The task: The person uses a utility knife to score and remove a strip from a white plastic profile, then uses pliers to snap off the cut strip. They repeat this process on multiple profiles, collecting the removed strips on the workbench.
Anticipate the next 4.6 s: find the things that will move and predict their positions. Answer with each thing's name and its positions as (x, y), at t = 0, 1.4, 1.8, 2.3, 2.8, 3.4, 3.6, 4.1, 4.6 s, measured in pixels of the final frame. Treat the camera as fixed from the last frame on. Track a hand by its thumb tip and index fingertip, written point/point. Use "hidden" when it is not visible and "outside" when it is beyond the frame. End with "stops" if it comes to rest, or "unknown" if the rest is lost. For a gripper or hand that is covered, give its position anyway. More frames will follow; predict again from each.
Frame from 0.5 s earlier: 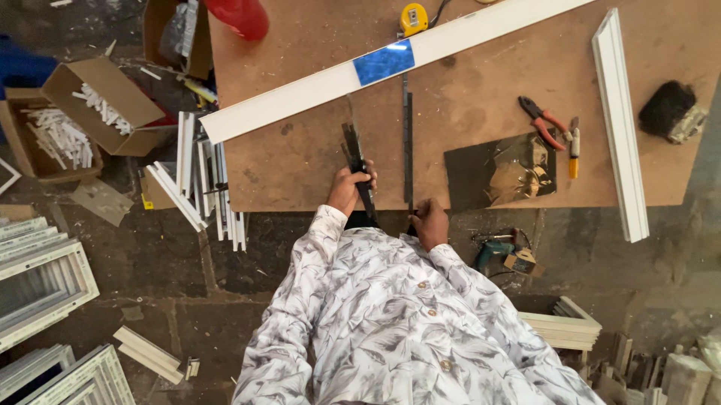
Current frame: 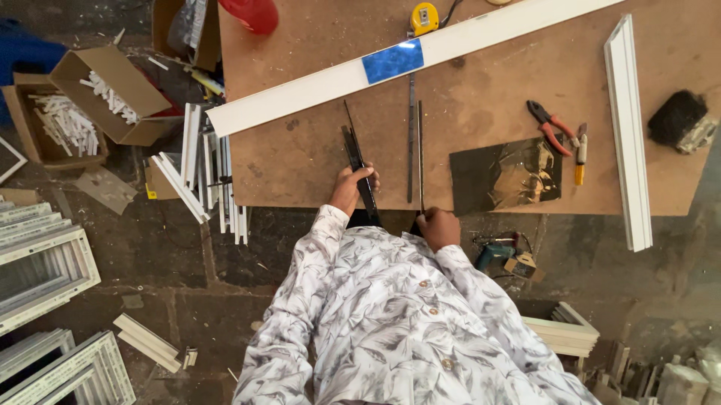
bunch of thin dark strips: (360, 171) (374, 169) (377, 169) (398, 142) (423, 162) (414, 177) (412, 173) (407, 173) (417, 173)
thin dark strip: (421, 158) (380, 158) hidden hidden hidden hidden hidden hidden hidden
left hand: (375, 158)/(378, 157) (382, 153)/(392, 154) (387, 145)/(395, 148) (419, 137)/(414, 144) (434, 156)/(433, 149) (426, 161)/(425, 148) (425, 159)/(425, 145) (413, 154)/(415, 147) (423, 151)/(413, 153)
right hand: (413, 210)/(420, 209) (385, 194)/(388, 189) (387, 186)/(392, 185) (422, 150)/(418, 138) (396, 166)/(404, 142) (387, 173)/(387, 156) (382, 171)/(385, 150) (374, 159)/(387, 163) (388, 167)/(404, 173)

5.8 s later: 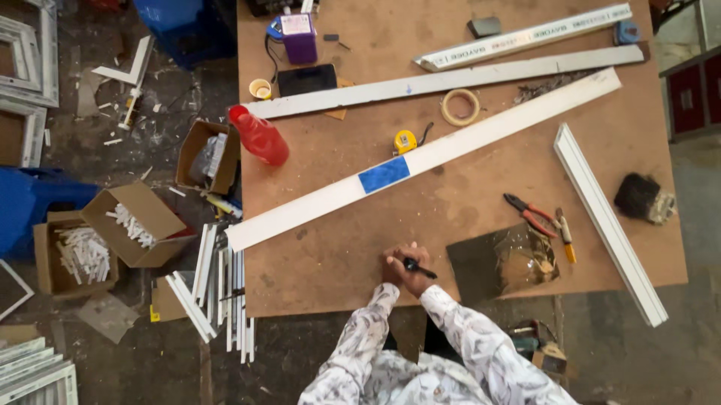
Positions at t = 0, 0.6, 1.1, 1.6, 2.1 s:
bunch of thin dark strips: (413, 266) (391, 278) (388, 262) (433, 289) (540, 318)
left hand: (421, 235)/(415, 244) (396, 287)/(384, 294) (393, 279)/(377, 290) (419, 299)/(407, 300) (534, 341)/(521, 334)
right hand: (385, 255)/(398, 259) (416, 298)/(432, 262) (473, 257)/(519, 248) (503, 275)/(528, 261) (592, 370)/(587, 367)

